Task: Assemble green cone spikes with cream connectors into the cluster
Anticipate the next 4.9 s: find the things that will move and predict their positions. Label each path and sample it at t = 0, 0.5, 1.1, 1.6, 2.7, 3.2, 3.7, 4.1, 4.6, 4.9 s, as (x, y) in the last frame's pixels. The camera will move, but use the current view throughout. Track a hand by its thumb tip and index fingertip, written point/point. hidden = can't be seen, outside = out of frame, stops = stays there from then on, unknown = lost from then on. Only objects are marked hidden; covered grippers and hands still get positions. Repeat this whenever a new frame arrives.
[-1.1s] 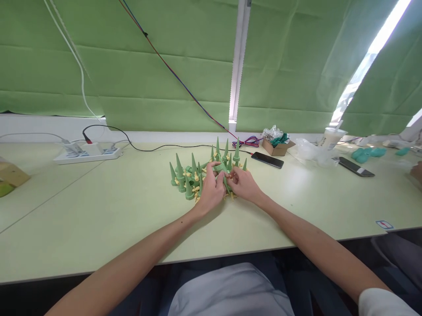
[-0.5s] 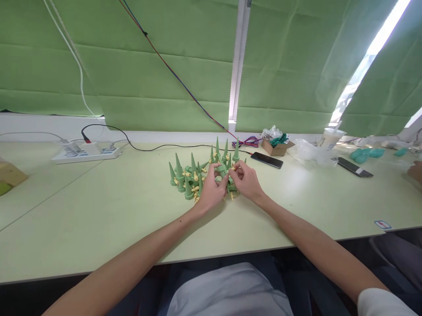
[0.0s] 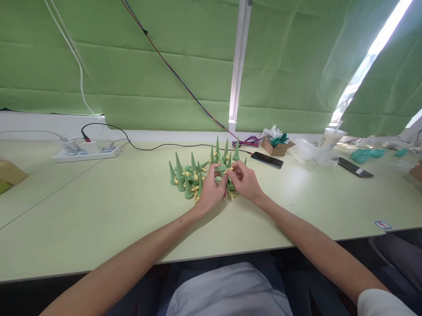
right hand: (228, 171)/(233, 174) (229, 170)/(234, 174) (228, 170)/(234, 174) (227, 172)/(235, 178) (228, 168)/(239, 180) (225, 173)/(238, 180) (227, 171)/(237, 182) (229, 167)/(241, 182) (230, 167)/(236, 182) (230, 168)/(236, 181)

